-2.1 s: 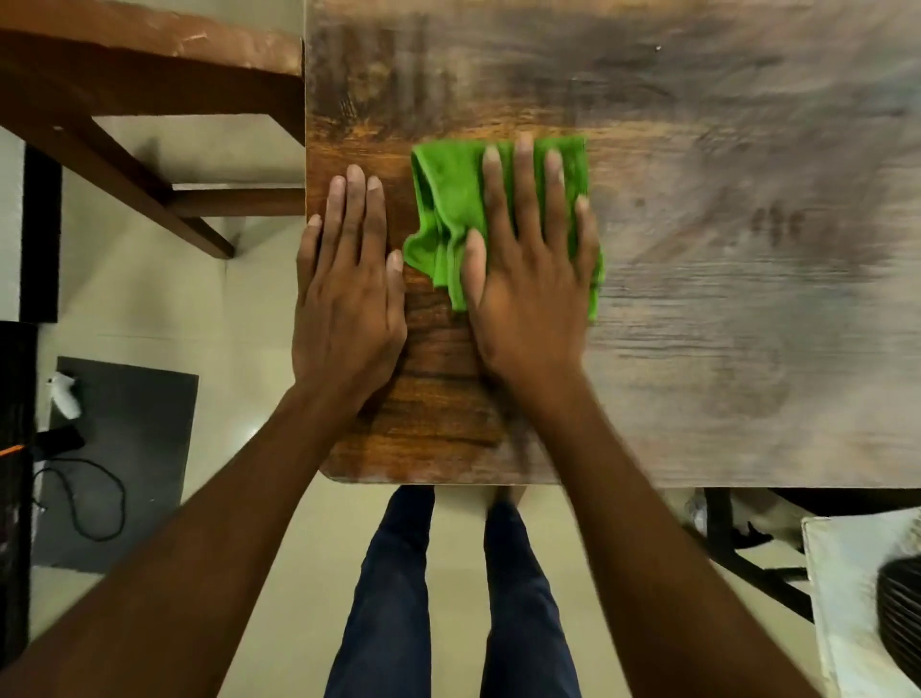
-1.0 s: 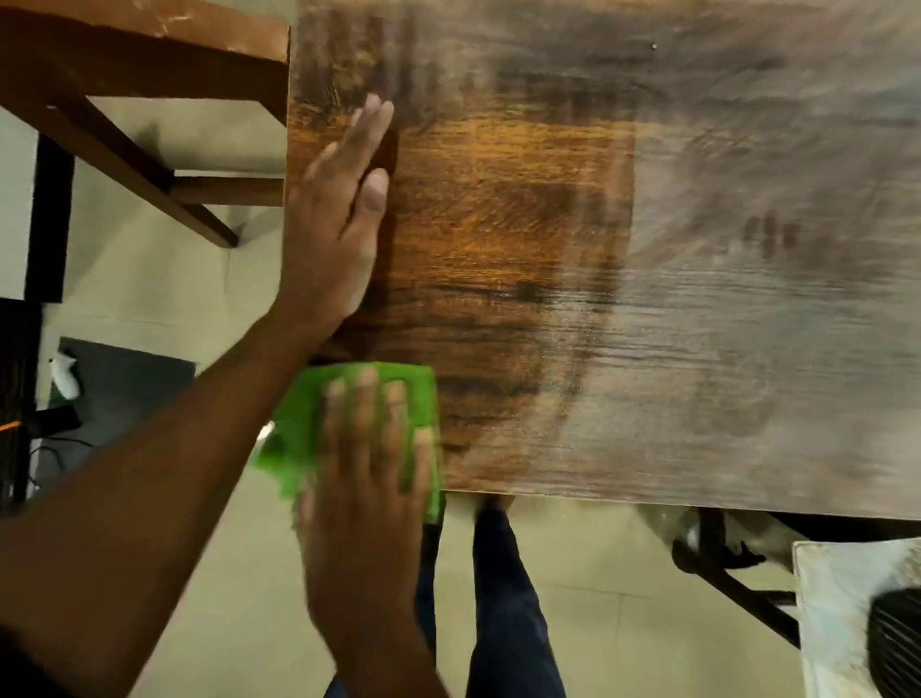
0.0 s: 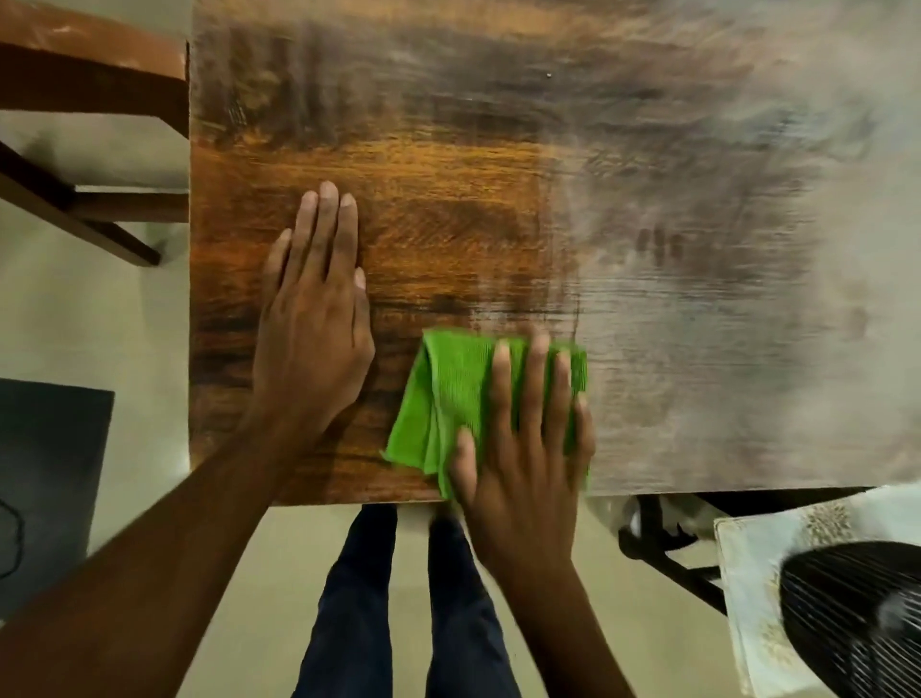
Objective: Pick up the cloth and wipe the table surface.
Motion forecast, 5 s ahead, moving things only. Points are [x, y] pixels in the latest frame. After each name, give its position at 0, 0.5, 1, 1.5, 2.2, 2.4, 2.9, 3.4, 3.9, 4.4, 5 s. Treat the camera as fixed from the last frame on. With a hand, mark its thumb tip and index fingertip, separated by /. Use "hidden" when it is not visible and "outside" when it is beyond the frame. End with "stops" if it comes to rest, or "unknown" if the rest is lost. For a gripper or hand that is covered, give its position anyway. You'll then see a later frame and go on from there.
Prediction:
green cloth: [492, 410] [446, 393] [566, 230] [414, 434] [598, 215] [492, 395] [643, 271] [416, 441] [632, 233] [609, 428] [652, 413]
left hand: [351, 267]/[336, 191] [345, 267]/[335, 194] [350, 266]/[337, 189] [349, 267]/[338, 191] [363, 274]/[342, 199] [360, 272]/[341, 200] [363, 276]/[341, 205] [354, 270]/[342, 201] [370, 278]/[352, 204] [511, 307]/[499, 226] [552, 280]/[553, 207]
right hand: [472, 428]/[514, 355] [409, 411]/[454, 339] [546, 233]/[594, 167] [366, 480]/[400, 397] [569, 228]/[603, 157] [448, 412]/[483, 334] [630, 284]/[673, 221] [375, 478]/[405, 398] [599, 235]/[634, 167] [582, 443]/[626, 375] [635, 423]/[670, 356]

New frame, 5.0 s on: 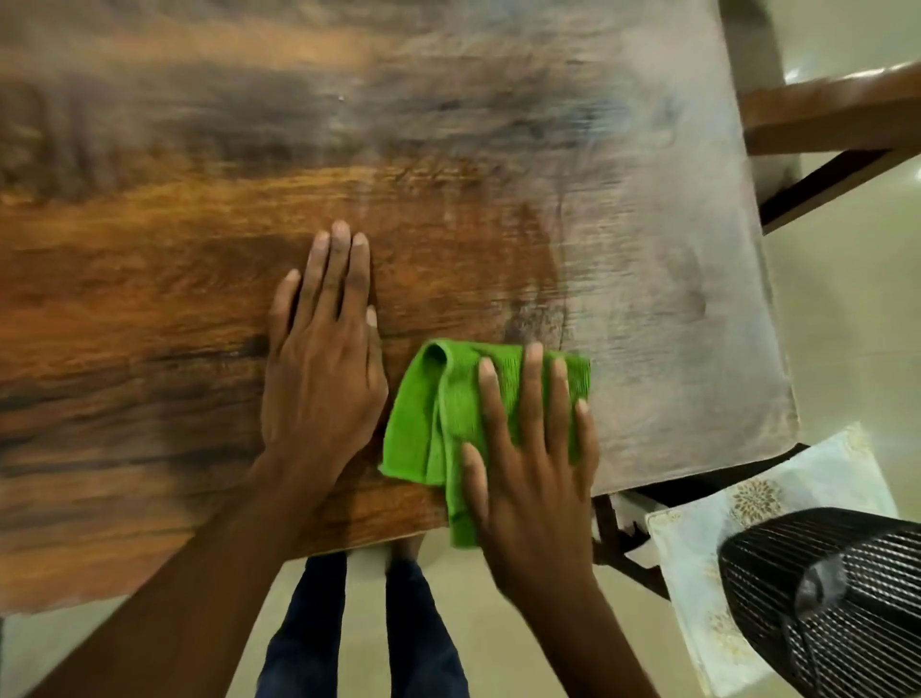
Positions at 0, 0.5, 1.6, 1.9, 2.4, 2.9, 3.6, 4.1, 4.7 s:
green cloth: [492, 429] [453, 192] [537, 417] [569, 193] [472, 463] [600, 242] [643, 283] [629, 430] [630, 294]
left hand: [364, 307]/[351, 233] [364, 310]/[350, 237] [352, 303]/[323, 235] [356, 305]/[326, 234] [351, 303]/[328, 234] [356, 302]/[330, 231] [456, 296]/[417, 229] [523, 279]/[501, 212] [522, 280]/[501, 211]
right hand: [478, 442]/[503, 366] [423, 192]/[446, 123] [521, 431]/[531, 362] [563, 194]/[580, 130] [455, 503]/[463, 409] [602, 247]/[620, 177] [636, 282]/[668, 212] [608, 454]/[631, 378] [613, 308]/[624, 234]

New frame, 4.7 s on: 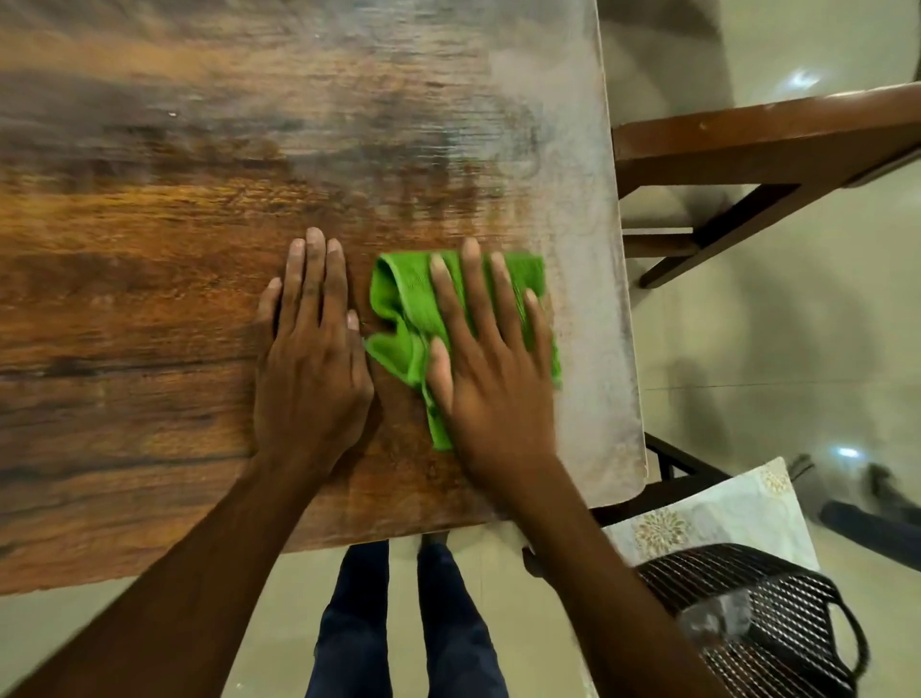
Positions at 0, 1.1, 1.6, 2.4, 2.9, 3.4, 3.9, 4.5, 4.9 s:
green cloth: [463, 331] [523, 433] [554, 303] [321, 190] [570, 422] [434, 146] [557, 293] [455, 456] [358, 426]
left hand: [344, 312]/[322, 240] [343, 310]/[322, 239] [347, 313]/[325, 242] [336, 309]/[276, 240] [342, 312]/[289, 245] [339, 311]/[289, 245] [339, 314]/[288, 246] [336, 312]/[291, 248] [111, 428]/[48, 364]
right hand: [446, 344]/[457, 269] [514, 442]/[537, 369] [550, 310]/[566, 239] [292, 211]/[294, 122] [560, 426]/[579, 355] [404, 145]/[434, 66] [550, 301]/[574, 229] [445, 472]/[463, 394] [333, 422]/[360, 349]

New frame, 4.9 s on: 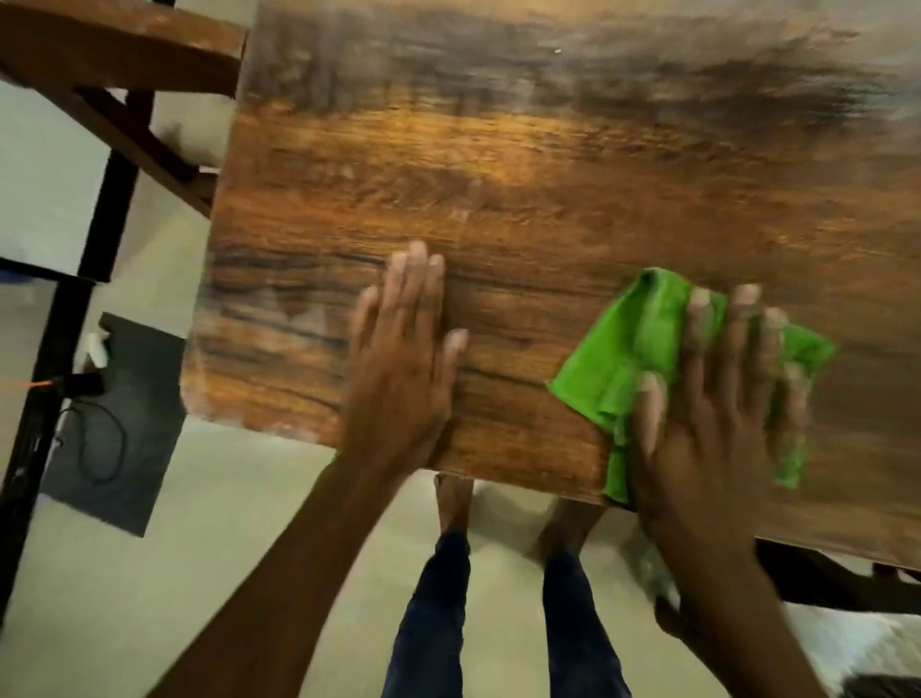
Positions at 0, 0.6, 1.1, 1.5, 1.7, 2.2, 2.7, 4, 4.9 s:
green cloth: [688, 386] [261, 245] [494, 284] [687, 308] [740, 369] outside outside outside outside
left hand: [451, 326]/[423, 255] [177, 316]/[154, 260] [384, 323]/[368, 250] [598, 303]/[586, 222] [628, 305]/[608, 223] [635, 307]/[617, 225] [631, 313]/[626, 226] unknown
right hand: [658, 375]/[715, 304] [212, 260]/[228, 184] [467, 284]/[490, 203] [668, 300]/[701, 218] [742, 367]/[787, 284] outside outside unknown

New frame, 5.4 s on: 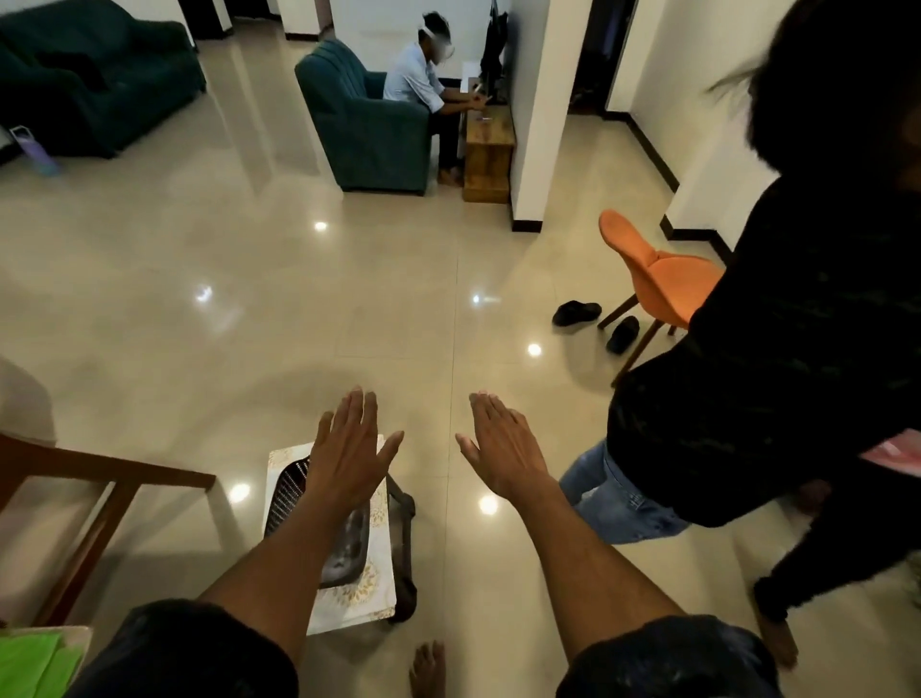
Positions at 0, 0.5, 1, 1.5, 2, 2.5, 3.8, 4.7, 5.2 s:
green cloth: [35, 666] [35, 666] [35, 666] [35, 666] [35, 666] [35, 666] [35, 666] [35, 666] outside
left hand: [398, 426]/[365, 389] [402, 349]/[373, 325] [394, 294]/[362, 278] [363, 239]/[333, 242] [287, 224]/[254, 227] [189, 261]/[149, 277] outside outside/[7, 654] outside
right hand: [462, 430]/[477, 391] [450, 349]/[459, 320] [442, 282]/[444, 261] [398, 245]/[397, 230] [325, 215]/[322, 209] [217, 244]/[198, 239] outside outside outside

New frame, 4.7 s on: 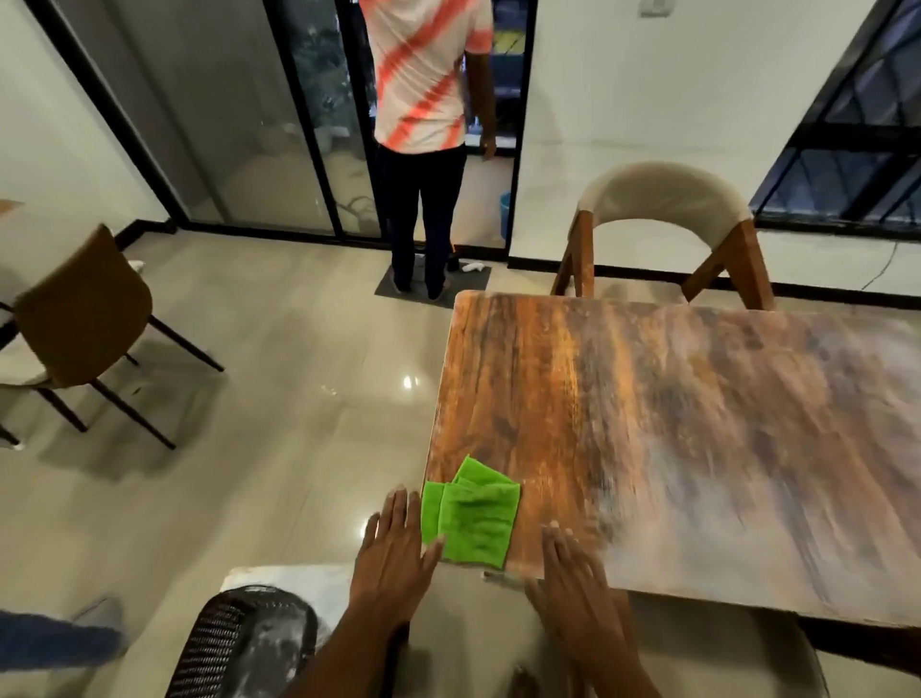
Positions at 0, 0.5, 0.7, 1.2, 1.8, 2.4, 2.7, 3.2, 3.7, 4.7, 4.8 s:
green cloth: [472, 514] [471, 512] [459, 509] [453, 434] [578, 454] [563, 536] [569, 430] [571, 511] [621, 475] [608, 434] [613, 467]
left hand: [437, 529]/[410, 520] [417, 485]/[410, 460] [410, 482]/[401, 460] [422, 469]/[409, 445] [531, 464]/[524, 436] [524, 452]/[521, 428] [528, 453]/[522, 428] [525, 450]/[520, 430] [540, 455]/[525, 429] stops
right hand: [527, 573]/[551, 540] [444, 494]/[471, 463] [429, 491]/[454, 461] [433, 433]/[451, 408] [572, 454]/[591, 431] [554, 534]/[575, 497] [562, 425]/[579, 400] [559, 509]/[588, 487] [618, 470]/[635, 445] [606, 434]/[617, 410] [606, 469]/[621, 441]

